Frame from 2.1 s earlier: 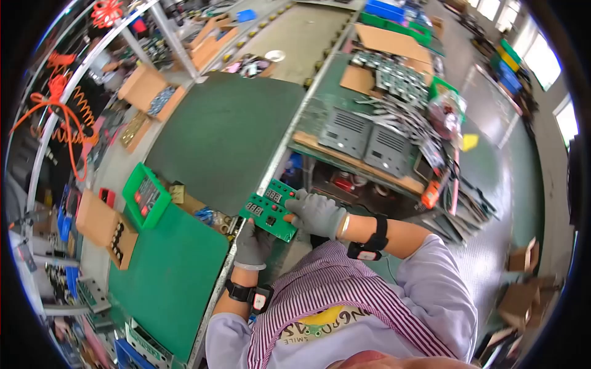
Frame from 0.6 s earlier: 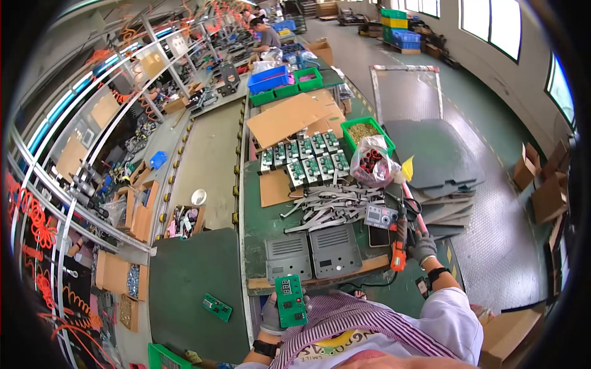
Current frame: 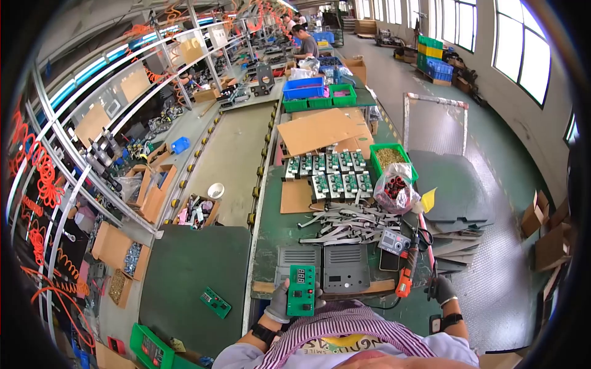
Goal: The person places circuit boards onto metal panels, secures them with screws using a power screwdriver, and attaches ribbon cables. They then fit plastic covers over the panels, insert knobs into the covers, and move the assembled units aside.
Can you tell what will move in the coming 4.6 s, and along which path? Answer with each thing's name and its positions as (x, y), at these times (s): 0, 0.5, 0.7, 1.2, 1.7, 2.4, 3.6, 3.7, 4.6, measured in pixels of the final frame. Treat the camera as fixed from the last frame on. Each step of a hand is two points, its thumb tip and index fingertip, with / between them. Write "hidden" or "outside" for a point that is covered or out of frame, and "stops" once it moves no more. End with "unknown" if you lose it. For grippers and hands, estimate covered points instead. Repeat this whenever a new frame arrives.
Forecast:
green circuit board with display: (301, 291) (283, 293) (264, 297) (256, 294) (290, 282) (316, 284) (223, 310) (216, 322) (194, 322)
pliers with dark handles: (432, 281) (398, 283) (377, 280) (349, 271) (353, 262) (349, 266) (198, 273) (169, 280) (312, 262)
left hand: (286, 278)/(314, 278) (267, 280)/(295, 283) (247, 286)/(274, 287) (235, 287)/(267, 285) (271, 273)/(300, 271) (304, 271)/(332, 273) (208, 310)/(216, 306) (202, 323)/(209, 321) (201, 313)/(194, 308)
right hand: (436, 277)/(430, 278) (397, 304)/(395, 283) (377, 300)/(373, 275) (353, 288)/(346, 267) (372, 283)/(361, 262) (368, 279)/(357, 261) (220, 271)/(207, 267) (184, 274)/(175, 270) (323, 278)/(316, 269)

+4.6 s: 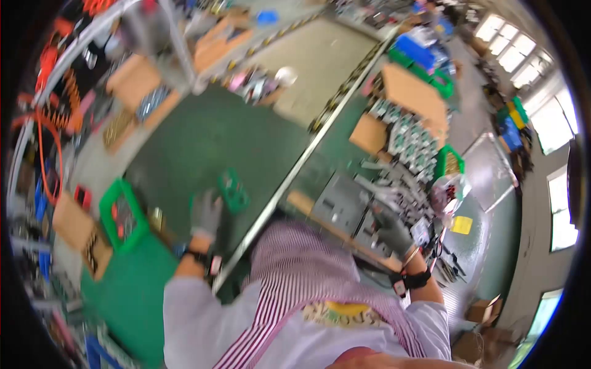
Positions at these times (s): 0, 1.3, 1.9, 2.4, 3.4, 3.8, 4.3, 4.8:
green circuit board with display: (233, 191) (234, 198) (236, 198) (237, 198) (343, 206) (358, 205) (309, 200) (356, 190)
pliers with dark handles: (375, 209) (246, 184) (226, 222) (396, 218) hidden hidden hidden hidden
left hand: (220, 200)/(213, 191) (238, 218)/(232, 203) (240, 217)/(233, 203) (241, 216)/(237, 198) (349, 235)/(338, 208) (357, 234)/(353, 199) (323, 244)/(303, 204) (212, 216)/(195, 198)
right hand: (377, 231)/(373, 218) (259, 191)/(254, 182) (244, 222)/(229, 217) (391, 237)/(397, 220) (445, 230)/(449, 222) (418, 219)/(417, 210) (317, 221)/(309, 210) (363, 201)/(363, 191)

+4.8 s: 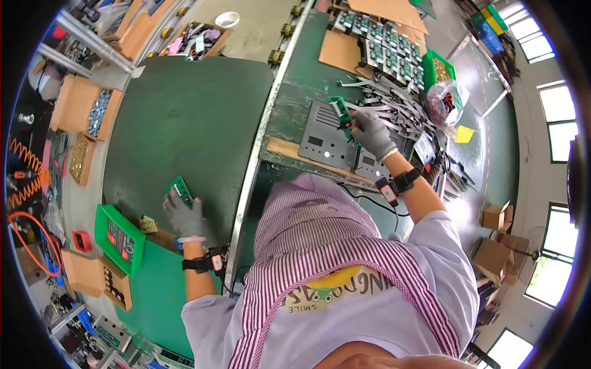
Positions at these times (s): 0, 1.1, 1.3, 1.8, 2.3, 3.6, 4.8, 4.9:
green circuit board with display: (343, 118) (322, 140) (320, 143) (325, 144) (330, 146) stops
green circuit board with display: (181, 194) (225, 161) (264, 145) (352, 133) (406, 137) (380, 164) stops
left hand: (195, 200)/(170, 191) (235, 187)/(204, 163) (273, 176)/(242, 143) (364, 169)/(346, 125) (302, 204)/(296, 194) (265, 240)/(267, 236) (243, 275)/(245, 269) (243, 274)/(245, 270)
right hand: (354, 130)/(352, 117) (335, 157)/(329, 147) (333, 160)/(329, 149) (360, 156)/(355, 134) (415, 161)/(415, 145) (276, 237)/(268, 236) (268, 232)/(269, 233) (267, 229)/(267, 228)

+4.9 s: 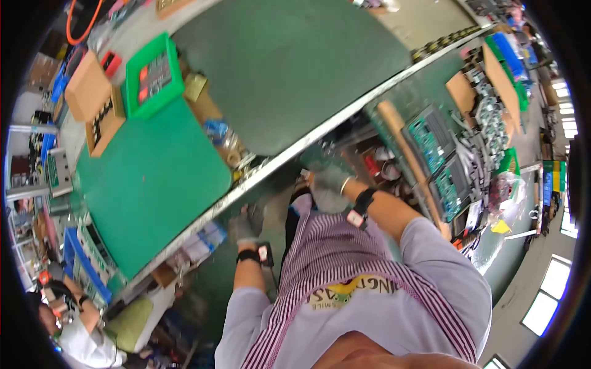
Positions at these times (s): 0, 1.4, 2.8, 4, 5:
left hand: (241, 210)/(247, 207) (412, 177)/(408, 180) (463, 206)/(457, 207) (501, 200)/(501, 212) (467, 206)/(464, 208)
right hand: (308, 180)/(308, 180) (459, 198)/(458, 188) (511, 190)/(510, 190) (495, 217)/(494, 207) (475, 252)/(479, 244)

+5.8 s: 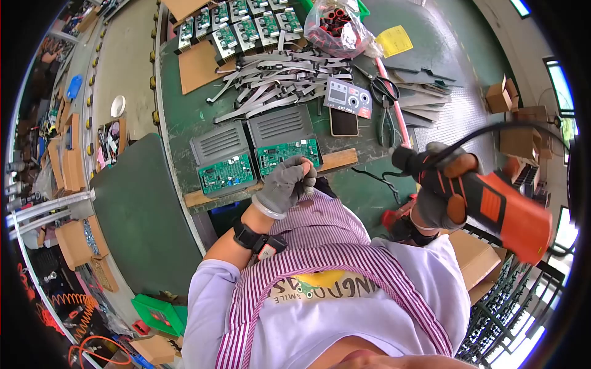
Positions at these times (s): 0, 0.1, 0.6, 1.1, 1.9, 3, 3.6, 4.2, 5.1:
orange and black power screwdriver: (480, 196) (472, 146) (524, 193) (471, 193) (440, 160) (381, 97) (370, 96) (347, 93) (385, 137)
left hand: (305, 162)/(308, 168) (298, 169)/(301, 174) (307, 175)/(309, 177) (325, 174)/(329, 179) (316, 166)/(323, 175) (306, 169)/(290, 141) (307, 169)/(289, 140) (306, 170)/(289, 141) (288, 170)/(291, 175)
right hand: (454, 199)/(492, 150) (431, 171)/(449, 126) (505, 180)/(523, 155) (453, 211)/(456, 164) (403, 182)/(392, 143) (330, 112)/(335, 107) (327, 111)/(332, 103) (306, 118)/(310, 111) (346, 163)/(341, 139)

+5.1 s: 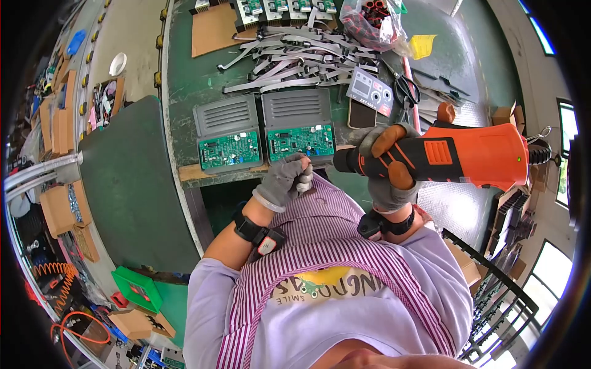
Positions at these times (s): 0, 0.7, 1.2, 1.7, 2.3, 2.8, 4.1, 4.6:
orange and black power screwdriver: (439, 156) (432, 155) (411, 151) (404, 135) (384, 153) (295, 89) (317, 145) (306, 124)
left hand: (303, 158)/(305, 164) (298, 148)/(304, 156) (289, 126)/(294, 128) (292, 127)/(296, 129) (274, 148)/(282, 159) (257, 174)/(265, 173) (254, 165)/(264, 172) (257, 177)/(264, 178)
right hand: (396, 175)/(392, 145) (378, 153)/(380, 143) (359, 152)/(362, 145) (349, 147)/(353, 137) (320, 167)/(323, 141) (251, 116)/(255, 108) (263, 176)/(266, 152) (257, 155)/(257, 145)

